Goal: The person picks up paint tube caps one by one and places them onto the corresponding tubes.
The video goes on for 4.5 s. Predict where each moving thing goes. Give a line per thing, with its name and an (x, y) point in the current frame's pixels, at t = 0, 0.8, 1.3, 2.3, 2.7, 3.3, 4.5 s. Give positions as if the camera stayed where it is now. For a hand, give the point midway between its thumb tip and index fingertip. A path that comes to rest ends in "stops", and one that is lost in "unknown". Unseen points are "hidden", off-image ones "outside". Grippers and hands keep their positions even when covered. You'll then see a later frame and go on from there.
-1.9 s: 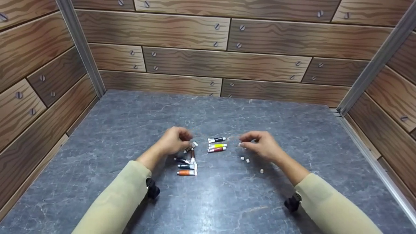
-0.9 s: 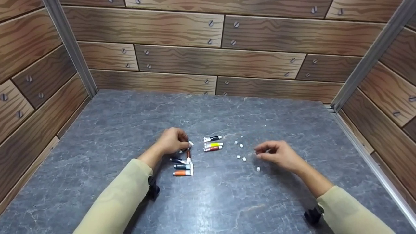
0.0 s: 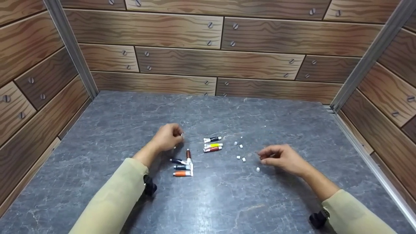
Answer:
dark brown paint tube: (182, 136) (183, 132) (192, 136) (201, 145) (203, 146) (208, 147) (213, 153)
small white cap: (258, 169) (258, 169) (258, 169) (258, 170) (258, 170) (258, 156) (233, 151)
left hand: (189, 140) (190, 130) (195, 137) (203, 145) (204, 146) (209, 147) (214, 151)
right hand: (264, 160) (264, 163) (263, 167) (261, 171) (261, 171) (262, 158) (238, 153)

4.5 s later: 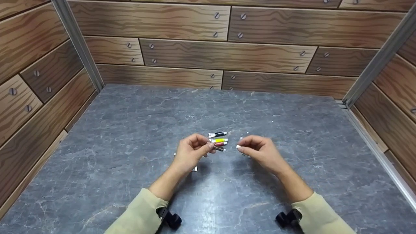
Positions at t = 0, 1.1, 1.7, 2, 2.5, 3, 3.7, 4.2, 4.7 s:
small white cap: (238, 147) (234, 152) stops
left hand: (218, 147) (222, 153) stops
right hand: (244, 149) (239, 155) stops

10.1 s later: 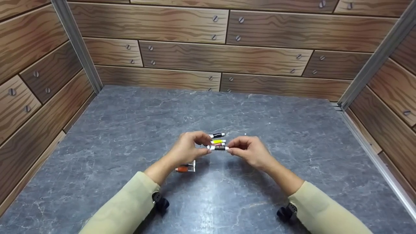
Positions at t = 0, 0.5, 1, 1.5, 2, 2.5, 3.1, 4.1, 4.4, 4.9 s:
left hand: (218, 149) (218, 148) (217, 152) (216, 155) (216, 156) (213, 153) (198, 146) (185, 160) stops
right hand: (233, 151) (232, 149) (230, 152) (229, 154) (229, 154) (230, 153) (241, 145) (257, 141) (255, 140) (251, 139)

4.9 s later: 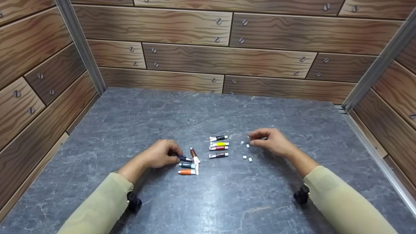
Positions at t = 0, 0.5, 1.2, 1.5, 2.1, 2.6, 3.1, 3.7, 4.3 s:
navy blue paint tube: (185, 159) (181, 151) (191, 141) (196, 138) (199, 139) (201, 140) (202, 141) (205, 145) (218, 154)
left hand: (187, 161) (185, 155) (198, 146) (204, 143) (207, 144) (208, 145) (211, 147) (218, 150) (227, 158)
right hand: (255, 142) (252, 141) (249, 141) (248, 141) (246, 143) (245, 144) (247, 141) (248, 143) (245, 149)

